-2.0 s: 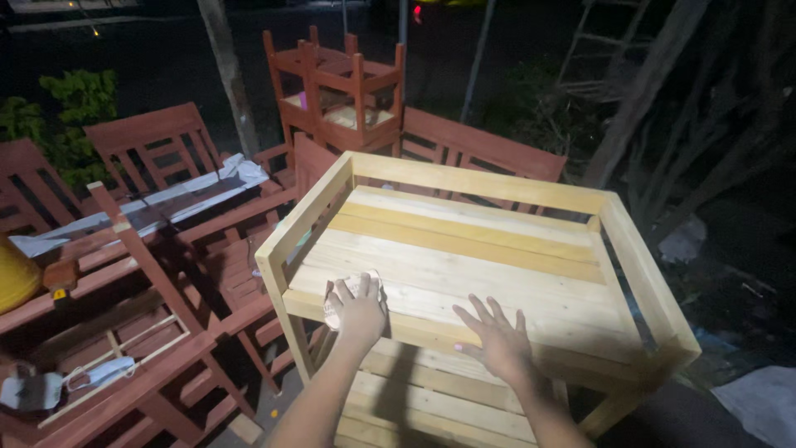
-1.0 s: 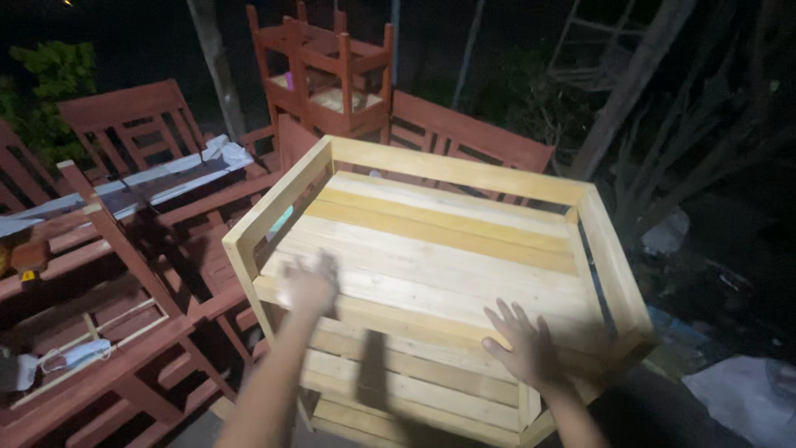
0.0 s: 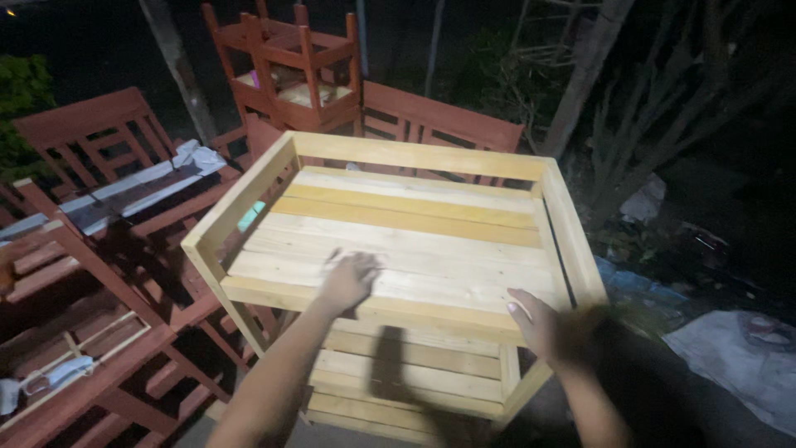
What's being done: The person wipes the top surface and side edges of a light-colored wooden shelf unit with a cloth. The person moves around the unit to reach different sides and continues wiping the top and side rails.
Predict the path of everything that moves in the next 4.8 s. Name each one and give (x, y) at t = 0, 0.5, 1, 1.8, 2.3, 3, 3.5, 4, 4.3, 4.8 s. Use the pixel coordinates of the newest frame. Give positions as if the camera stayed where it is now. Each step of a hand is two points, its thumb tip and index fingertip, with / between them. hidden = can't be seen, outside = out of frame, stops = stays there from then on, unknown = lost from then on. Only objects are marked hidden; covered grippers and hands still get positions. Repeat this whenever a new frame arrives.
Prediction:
small pale cloth: (352, 268) (503, 292) (331, 273) (439, 281) (386, 283) (459, 290) (376, 284) (553, 289) (592, 309) (576, 277)
left hand: (374, 273)/(378, 265) (546, 315)/(548, 298) (345, 267)/(346, 262) (469, 289)/(469, 291) (421, 280)/(415, 284) (484, 292)/(481, 292) (407, 286)/(399, 284) (550, 285)/(553, 284) (596, 342)/(587, 315) (584, 294)/(572, 279)
right hand: (510, 307)/(511, 292) (546, 301)/(547, 285) (506, 316)/(511, 296) (512, 326)/(514, 303) (506, 328)/(508, 306) (505, 332)/(505, 306) (504, 338)/(504, 312) (604, 322)/(603, 300) (612, 316)/(599, 294) (594, 282)/(576, 268)

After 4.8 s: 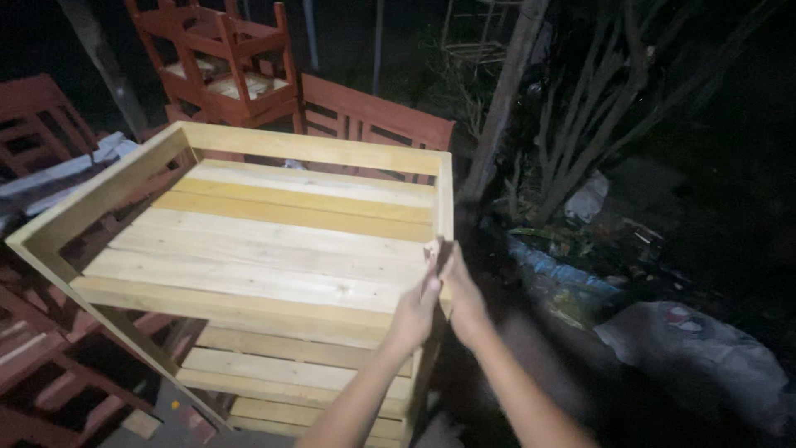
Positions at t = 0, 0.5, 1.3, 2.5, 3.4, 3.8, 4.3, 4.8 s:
small pale cloth: (434, 254) (439, 156) (426, 229) (417, 182) (326, 158) (358, 166) (254, 159) (407, 172)
left hand: (435, 270)/(435, 257) (444, 155)/(446, 142) (429, 228)/(434, 205) (427, 188)/(436, 180) (350, 185)/(350, 152) (371, 182)/(379, 158) (292, 158)/(292, 144) (417, 174)/(426, 163)
right hand: (453, 259)/(445, 247) (448, 220)/(458, 208) (450, 213)/(454, 205) (422, 264)/(449, 223) (418, 238)/(441, 197) (420, 225)/(430, 181) (424, 232)/(433, 191) (423, 229)/(435, 193)

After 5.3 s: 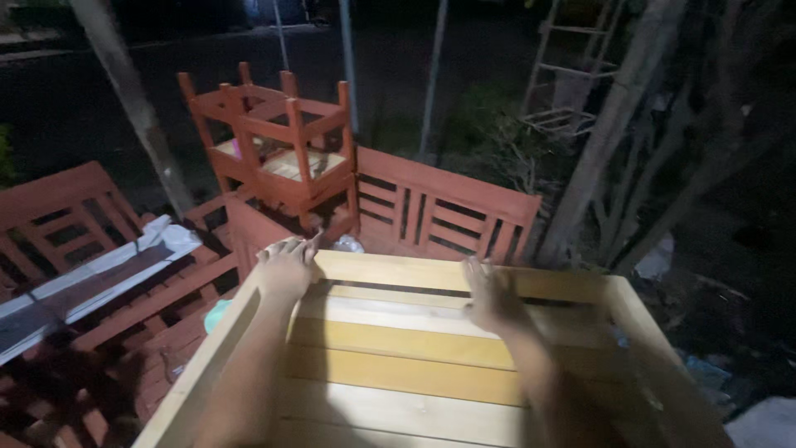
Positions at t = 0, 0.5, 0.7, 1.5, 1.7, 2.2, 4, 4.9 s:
small pale cloth: (294, 249) (308, 249) (299, 248) (535, 269) (512, 264) (474, 267) (469, 275) (558, 283)
left hand: (322, 257)/(322, 249) (331, 251)/(327, 250) (331, 245)/(329, 237) (543, 293)/(548, 259) (507, 285)/(535, 260) (485, 289)/(485, 254) (480, 305)/(514, 289) (591, 308)/(599, 278)
right hand: (473, 305)/(474, 258) (464, 294)/(461, 255) (466, 301)/(464, 255) (578, 310)/(570, 268) (579, 311)/(569, 271) (549, 311)/(539, 268) (628, 331)/(622, 281) (621, 322)/(623, 273)

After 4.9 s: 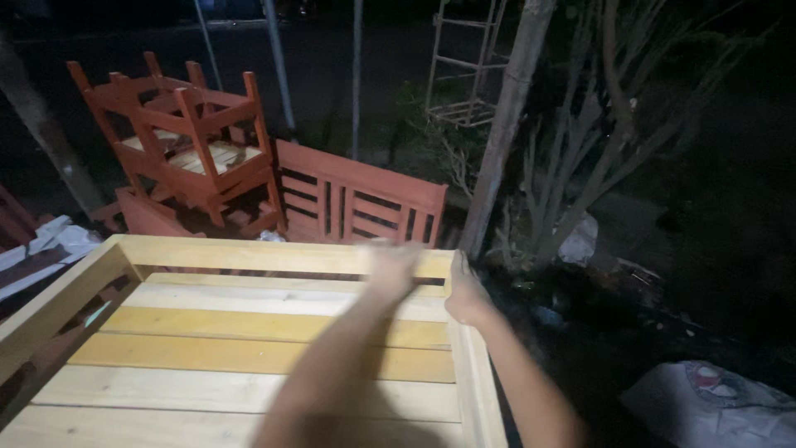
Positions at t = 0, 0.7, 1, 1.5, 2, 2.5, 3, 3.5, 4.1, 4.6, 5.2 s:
small pale cloth: (391, 254) (302, 249) (337, 246) (185, 284) (133, 273) (124, 269) (116, 271) (138, 270) (232, 278) (298, 280) (288, 276)
left hand: (423, 278)/(427, 247) (348, 270)/(340, 238) (357, 267)/(372, 239) (167, 277)/(184, 257) (124, 248)/(136, 234) (138, 240)/(127, 219) (130, 240)/(131, 220) (151, 237)/(158, 225) (227, 240)/(220, 229) (290, 272)/(304, 252) (313, 248)/(271, 232)
right hand: (455, 291)/(460, 243) (446, 298)/(449, 249) (438, 284)/(439, 247) (324, 277)/(312, 235) (289, 288)/(277, 240) (286, 285)/(271, 241) (285, 289)/(268, 242) (297, 286)/(271, 243) (434, 297)/(416, 253) (439, 291)/(422, 248) (430, 280)/(421, 245)

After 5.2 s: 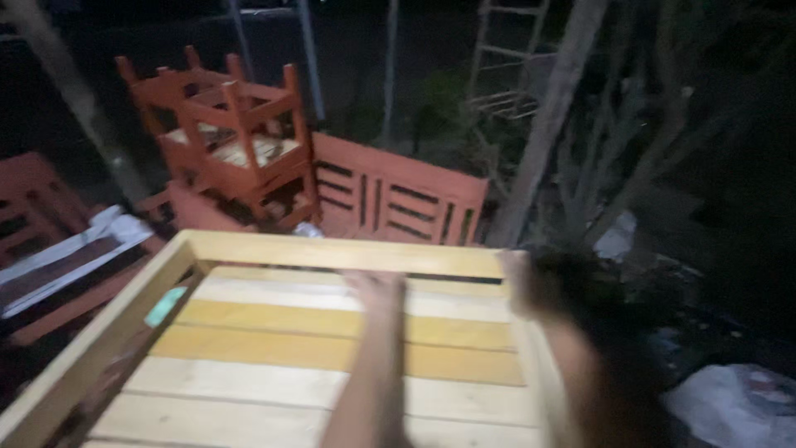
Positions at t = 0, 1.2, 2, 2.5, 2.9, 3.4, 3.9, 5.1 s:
small pale cloth: (372, 281) (219, 266) (363, 271) (393, 281) (466, 276) (471, 278) (261, 260) (242, 248)
left hand: (396, 253)/(355, 236) (175, 237)/(206, 219) (331, 239)/(352, 232) (386, 253)/(399, 248) (475, 259)/(478, 258) (461, 245)/(470, 238) (268, 229)/(263, 224) (247, 236)/(240, 233)
right hand: (507, 285)/(497, 248) (387, 292)/(367, 241) (513, 290)/(485, 248) (509, 287)/(485, 247) (504, 290)/(483, 244) (504, 298)/(486, 247) (471, 294)/(456, 244) (356, 268)/(326, 235)

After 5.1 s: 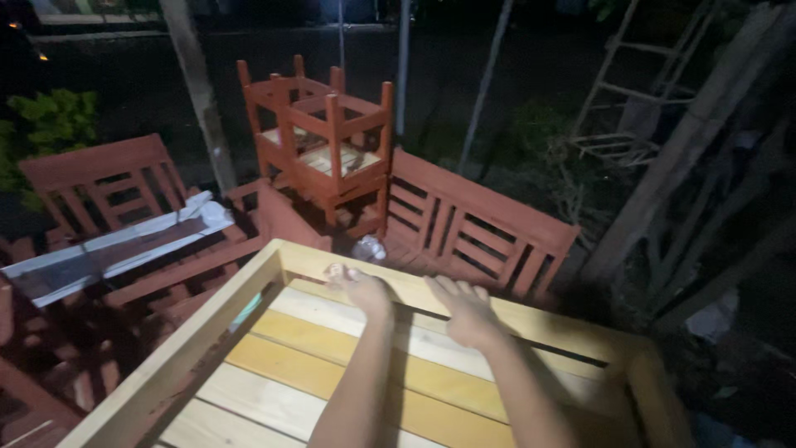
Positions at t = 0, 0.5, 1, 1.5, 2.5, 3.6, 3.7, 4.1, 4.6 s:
small pale cloth: (340, 275) (371, 289) (357, 283) (383, 299) (321, 281) (315, 266) (288, 258) (344, 274) (350, 279)
left hand: (348, 264)/(338, 257) (356, 279)/(367, 263) (342, 272)/(354, 258) (362, 285)/(352, 282) (325, 259)/(301, 257) (320, 251)/(297, 247) (297, 243)/(276, 237) (356, 262)/(333, 251) (365, 272)/(339, 263)

